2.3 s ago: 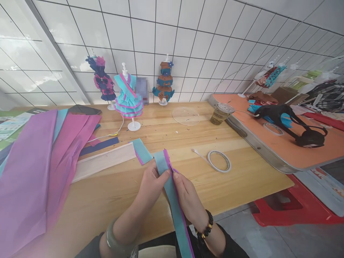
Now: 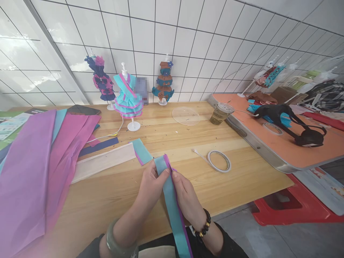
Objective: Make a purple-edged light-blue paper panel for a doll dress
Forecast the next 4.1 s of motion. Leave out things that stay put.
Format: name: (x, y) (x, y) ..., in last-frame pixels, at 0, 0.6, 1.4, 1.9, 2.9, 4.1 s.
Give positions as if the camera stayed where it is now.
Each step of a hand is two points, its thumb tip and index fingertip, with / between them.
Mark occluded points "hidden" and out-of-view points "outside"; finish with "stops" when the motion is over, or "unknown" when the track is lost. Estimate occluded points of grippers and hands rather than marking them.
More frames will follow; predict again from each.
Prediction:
left hand: (171, 168)/(170, 164) (169, 167)/(166, 159) (171, 169)/(168, 158) (167, 167)/(165, 155) (170, 169)/(167, 157) (172, 170)/(168, 157)
right hand: (173, 172)/(162, 172) (173, 173)/(164, 180) (174, 172)/(163, 173) (172, 174)/(162, 178) (173, 172)/(161, 168) (174, 172)/(163, 170)

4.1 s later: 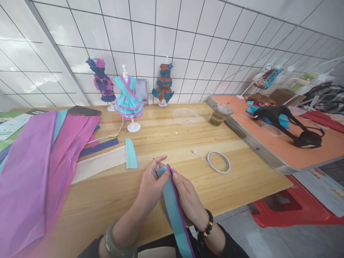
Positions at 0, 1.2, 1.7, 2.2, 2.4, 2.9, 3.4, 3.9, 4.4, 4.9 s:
long light-blue paper strip with purple edge: (174, 210) (176, 214) (177, 214) (168, 222) (166, 223) (173, 199) (149, 186) (150, 184) (146, 184) (154, 181)
black and yellow thread snips: (171, 171) (188, 154) (188, 149) stops
thin purple paper trimming: (169, 168) (188, 152) (182, 144) stops
left hand: (171, 171)/(167, 158) (169, 167)/(163, 156) (170, 165)/(163, 153) (167, 168)/(158, 154) (166, 168)/(160, 156) (184, 202)/(178, 186) (145, 210)/(147, 203) (123, 196)/(125, 192) (119, 192)/(123, 175) (128, 188)/(139, 176)
right hand: (173, 173)/(162, 171) (184, 157)/(181, 153) (176, 157)/(174, 155) (160, 161)/(166, 173) (158, 164)/(167, 172) (172, 132)/(176, 140) (179, 141)/(181, 146) (186, 172)/(185, 169) (166, 162)/(163, 159) (134, 164)/(135, 150)

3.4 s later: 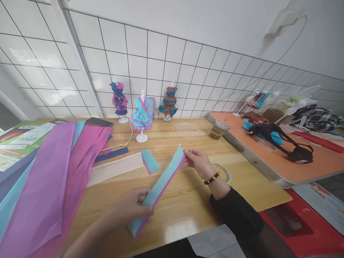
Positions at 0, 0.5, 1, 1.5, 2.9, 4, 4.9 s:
short light-blue paper panel with purple edge: (150, 161) (150, 161) (150, 161) (144, 161) (142, 224) (115, 195) (126, 162)
left hand: (156, 211)/(157, 205) (134, 199)/(135, 197) (130, 196)/(132, 181) (137, 193)/(147, 182) (144, 214)/(138, 222) (111, 199)/(114, 198) (132, 168)/(133, 169)
right hand: (184, 151)/(185, 156) (190, 180)/(189, 178) (172, 169)/(169, 167) (144, 170)/(145, 158) (159, 205)/(158, 193) (146, 208)/(141, 207) (197, 162)/(192, 158)

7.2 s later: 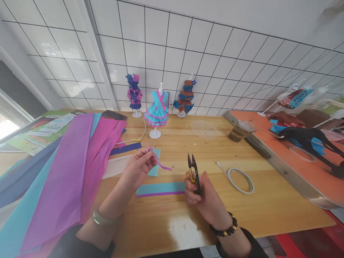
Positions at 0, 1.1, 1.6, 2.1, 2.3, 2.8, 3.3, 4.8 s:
short light-blue paper panel with purple edge: (155, 163) (155, 163) (155, 163) (155, 163) (155, 163) (152, 161) (157, 161) (161, 178)
black and yellow thread snips: (193, 173) (176, 166) (179, 158) (178, 157) (187, 153) (206, 149) (213, 145) (195, 178)
thin purple paper trimming: (160, 163) (167, 169) (171, 164) (170, 166) (175, 163) (203, 153) (196, 158) (196, 158)
left hand: (153, 151)/(151, 153) (166, 163)/(169, 177) (165, 167)/(166, 157) (169, 170)/(171, 167) (162, 164)/(160, 153) (151, 163)/(148, 160) (155, 162)/(155, 156) (155, 177)/(160, 172)
right hand: (196, 173)/(187, 178) (169, 170)/(169, 175) (172, 165)/(176, 171) (171, 166)/(172, 162) (180, 159)/(179, 161) (202, 158)/(203, 145) (204, 151)/(201, 154) (191, 182)/(191, 184)

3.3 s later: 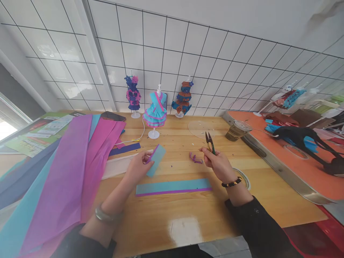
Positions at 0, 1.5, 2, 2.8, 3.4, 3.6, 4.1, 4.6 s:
short light-blue paper panel with purple edge: (155, 161) (160, 177) (163, 175) (165, 168) (157, 154) (153, 150) (149, 150) (145, 147)
black and yellow thread snips: (210, 144) (192, 176) (215, 177) (226, 179) (177, 167) (171, 160) (177, 156) (167, 159)
left hand: (154, 161)/(153, 156) (154, 177)/(159, 171) (156, 174)/(161, 167) (162, 169)/(163, 162) (159, 158)/(160, 158) (157, 156)/(158, 155) (159, 159)/(159, 159) (154, 156)/(152, 156)
right hand: (202, 150)/(199, 153) (189, 181)/(189, 183) (211, 184)/(212, 183) (217, 185)/(220, 186) (167, 169)/(168, 172) (161, 165)/(162, 170) (168, 158)/(168, 163) (171, 159)/(172, 170)

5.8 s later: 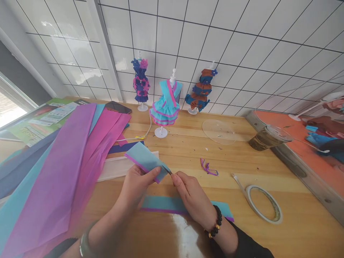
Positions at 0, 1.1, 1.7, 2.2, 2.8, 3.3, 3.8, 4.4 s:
short light-blue paper panel with purple edge: (147, 162) (147, 162) (142, 159) (143, 161) (152, 167) (155, 168) (155, 169) (151, 167)
left hand: (162, 168)/(160, 165) (162, 168)/(160, 166) (157, 165)/(154, 164) (159, 167)/(157, 169) (169, 174)/(167, 174) (171, 177)/(169, 178) (170, 175)/(169, 177) (158, 164)/(159, 166)

